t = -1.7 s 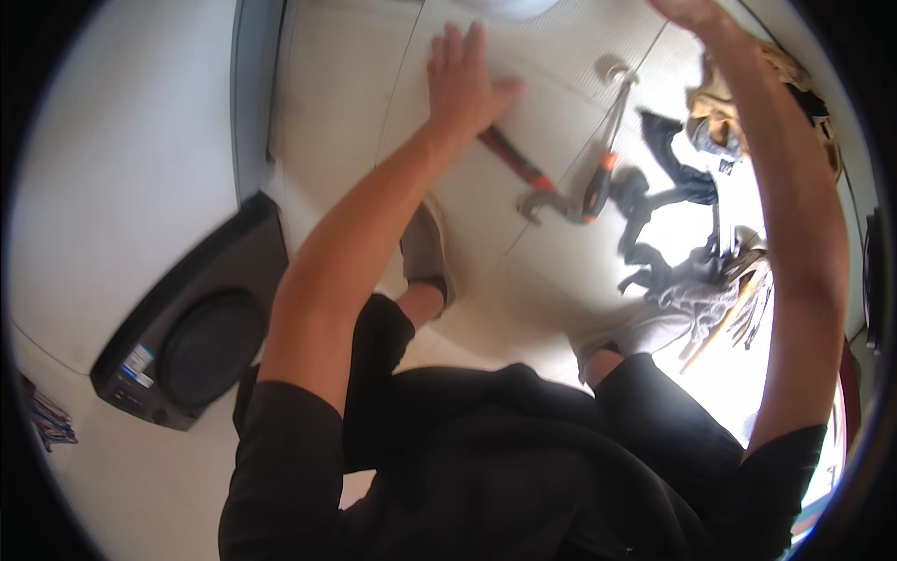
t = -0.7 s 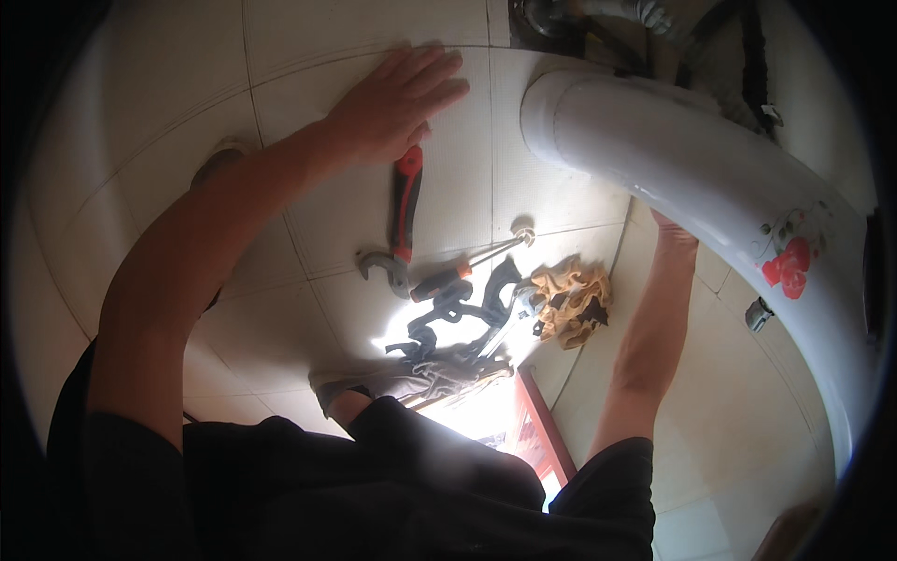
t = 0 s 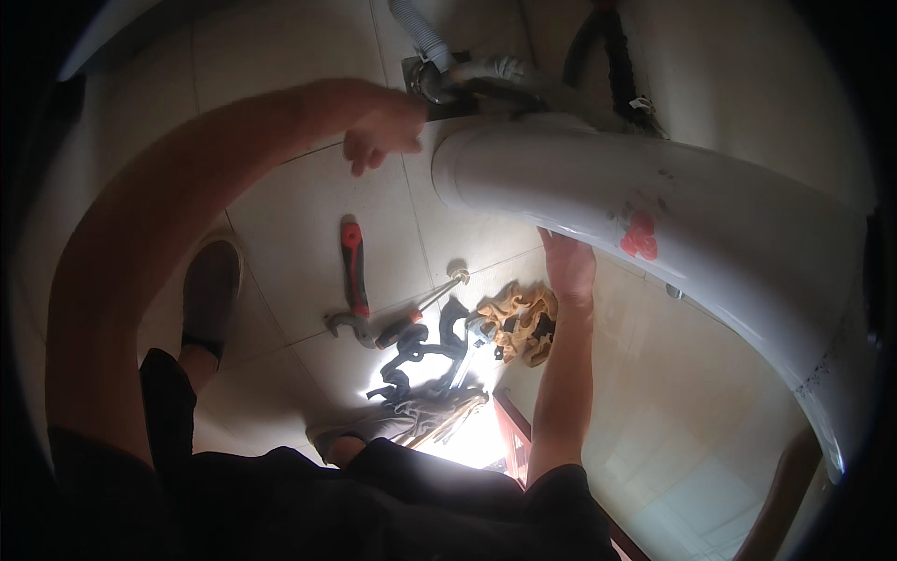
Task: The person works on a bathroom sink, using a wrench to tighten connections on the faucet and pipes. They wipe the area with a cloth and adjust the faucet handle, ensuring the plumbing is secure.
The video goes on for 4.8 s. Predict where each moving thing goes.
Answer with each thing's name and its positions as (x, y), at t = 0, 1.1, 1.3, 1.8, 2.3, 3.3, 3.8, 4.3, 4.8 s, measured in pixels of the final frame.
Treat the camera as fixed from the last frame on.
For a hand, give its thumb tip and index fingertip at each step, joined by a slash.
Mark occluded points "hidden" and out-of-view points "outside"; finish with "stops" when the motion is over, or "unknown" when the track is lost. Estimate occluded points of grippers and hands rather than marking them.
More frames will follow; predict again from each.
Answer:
small white plastic fitting: (642, 105) hidden hidden (691, 97) (424, 289) (425, 279) stops
left hand: (403, 156)/(392, 152) (684, 109)/(691, 111) (666, 129)/(668, 129) (669, 89)/(668, 95) (410, 284)/(412, 279) (206, 327)/(199, 328) (213, 318)/(208, 315) (212, 317)/(207, 313) (186, 319)/(183, 313)
right hand: (572, 222)/(556, 205) (475, 426)/(473, 417) (466, 436)/(460, 428) (456, 421)/(450, 415) (460, 404)/(457, 391) (420, 350)/(420, 330) (424, 351)/(423, 333) (429, 339)/(428, 321) (424, 341)/(421, 321)

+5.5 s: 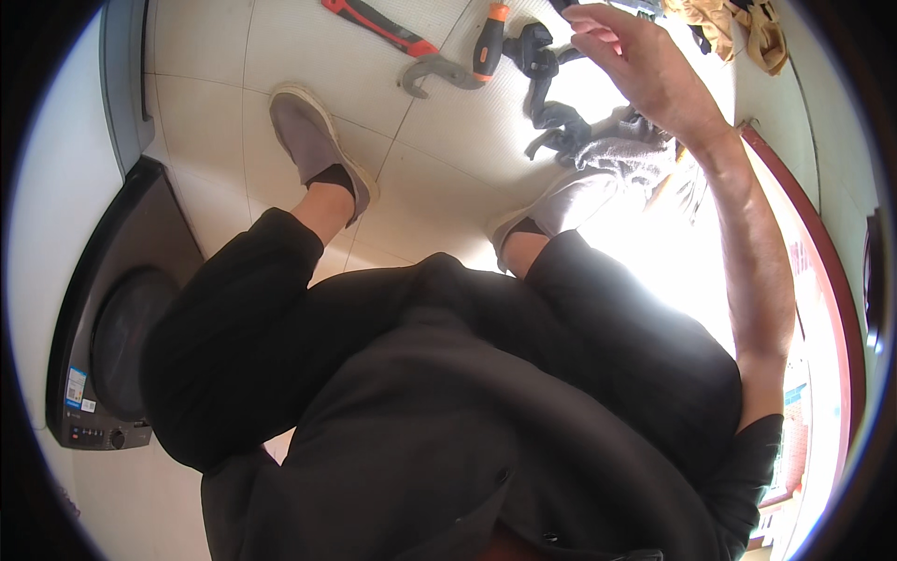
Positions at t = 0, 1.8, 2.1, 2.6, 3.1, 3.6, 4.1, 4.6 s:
left hand: (284, 218)/(286, 224) (219, 249)/(223, 135) (206, 237)/(195, 115) (211, 196)/(204, 87) (201, 127)/(204, 50) (204, 113)/(207, 51) (219, 96)/(222, 37) (196, 131)/(197, 72)

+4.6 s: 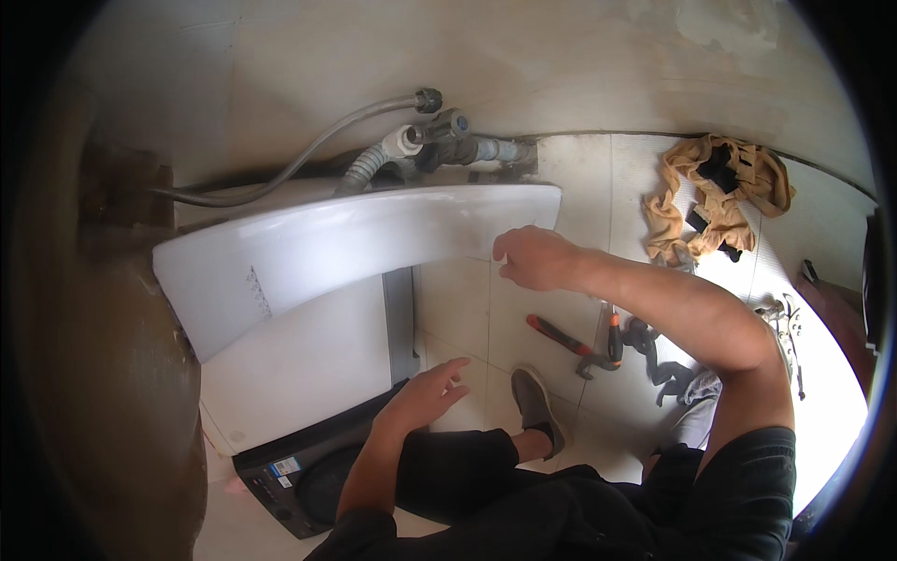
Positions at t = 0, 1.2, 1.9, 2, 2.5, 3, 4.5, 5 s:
grey cloth: (702, 386) (702, 386) (702, 386) (702, 386) (702, 386) (702, 386) (717, 424) (548, 125)
tan fabric tool bag: (715, 192) (715, 192) (715, 192) (715, 192) (715, 192) (735, 222) (737, 251) (737, 251)
left hand: (465, 390)/(464, 362) (463, 437)/(471, 400) (467, 418)/(473, 385) (469, 416)/(476, 382) (463, 421)/(473, 386) (463, 425)/(477, 389) (495, 431)/(515, 398) (487, 452)/(507, 416)
right hand: (507, 273)/(504, 260) (448, 196)/(430, 154) (474, 247)/(482, 239) (491, 265)/(496, 258) (685, 214)/(679, 170) (697, 240)/(674, 204) (736, 412)/(728, 411) (560, 150)/(564, 121)

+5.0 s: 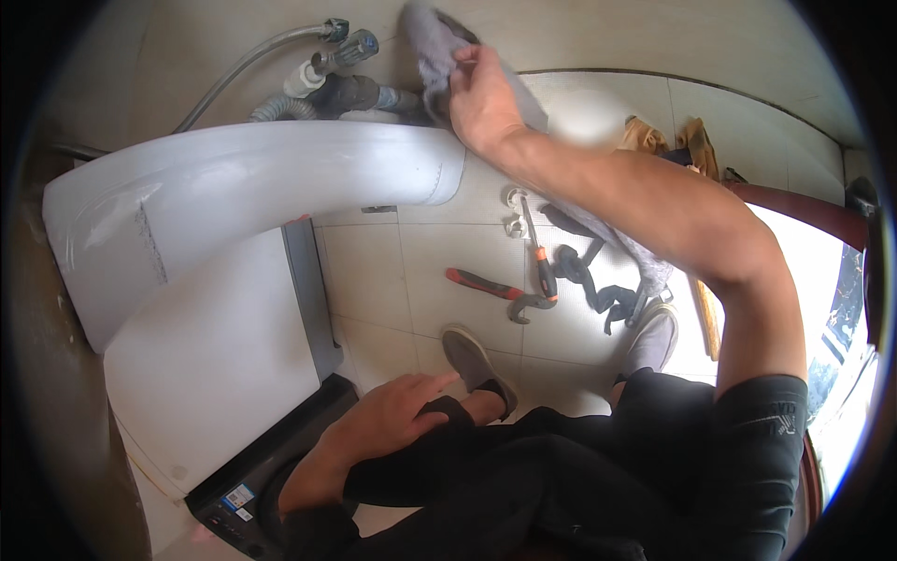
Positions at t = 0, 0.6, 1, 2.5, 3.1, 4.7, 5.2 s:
grey cloth: (446, 63) (511, 128) (443, 101) (462, 105) stops
left hand: (445, 420)/(454, 375) (434, 423)/(442, 380) (432, 426)/(442, 378) (438, 427)/(443, 385) (212, 437)/(193, 423) unknown
right hand: (460, 80)/(462, 56) (582, 203)/(573, 193) (461, 102)/(449, 90) (512, 238)/(526, 234) (482, 336)/(475, 331) (492, 405)/(474, 385) (468, 271)/(475, 257)

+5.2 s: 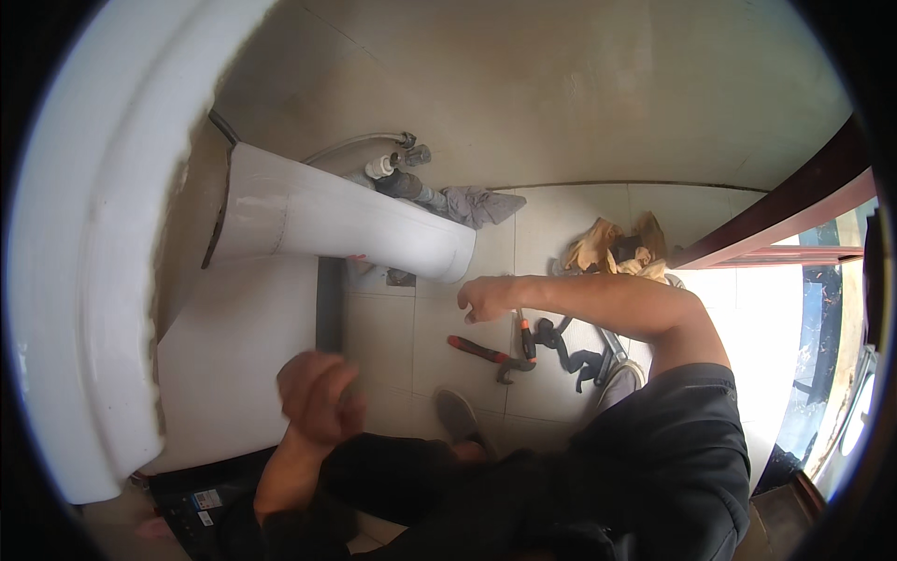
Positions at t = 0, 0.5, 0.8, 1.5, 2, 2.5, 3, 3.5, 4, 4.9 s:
braided metal supply hose: (343, 143) (319, 154) (340, 158) (409, 176) (417, 173) (417, 166) (423, 167) (418, 165) (363, 146) (363, 146)
left hand: (345, 385)/(342, 368) (391, 132)/(386, 128) (434, 120)/(434, 111) (426, 189)/(431, 162) (425, 182)/(437, 161) (416, 172)/(430, 161) (421, 172)/(432, 157) (421, 173)/(425, 159) (479, 401)/(511, 333) (398, 184)/(413, 195)
right hand: (467, 322)/(473, 314) (550, 285)/(551, 276) (584, 300)/(585, 298) (484, 246)/(481, 230) (429, 195)/(425, 180) (439, 188)/(434, 175) (435, 181)/(422, 167) (435, 184)/(428, 166) (471, 247)/(469, 229) (577, 340)/(584, 320)

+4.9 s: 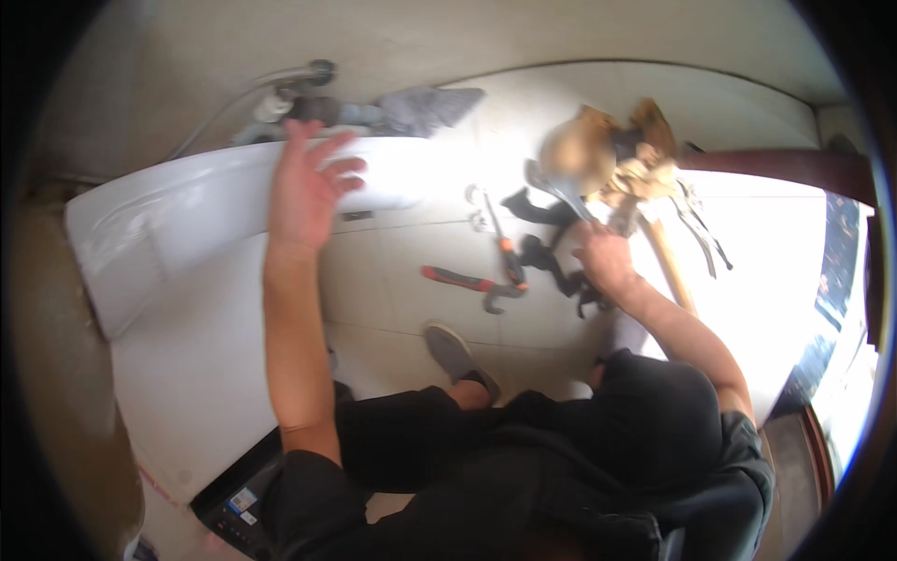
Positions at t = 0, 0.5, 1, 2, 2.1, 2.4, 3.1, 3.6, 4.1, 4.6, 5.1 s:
claw hammer with wooden handle: (664, 255) (664, 255) (664, 255) (664, 255) (664, 255) (664, 255) (668, 239) outside (396, 31) (451, 12) outside
braided metal supply hose: (231, 98) (244, 71) (238, 91) (191, 114) (197, 111) (175, 99) (174, 112) (158, 140) (162, 132) (147, 128) (154, 127)
left hand: (292, 124)/(325, 126) (287, 73)/(312, 61) (307, 77)/(350, 58) outside (258, 5)/(274, 16) (277, 9)/(252, 8) outside outside outside outside outside
right hand: (579, 255)/(585, 231) (600, 237)/(600, 211) (610, 236)/(604, 209) (586, 219)/(587, 199) (585, 222)/(586, 205) (608, 225)/(609, 202) (631, 227)/(637, 215) (382, 8)/outside (405, 30)/(415, 5) (454, 33)/(458, 2) (414, 11)/outside

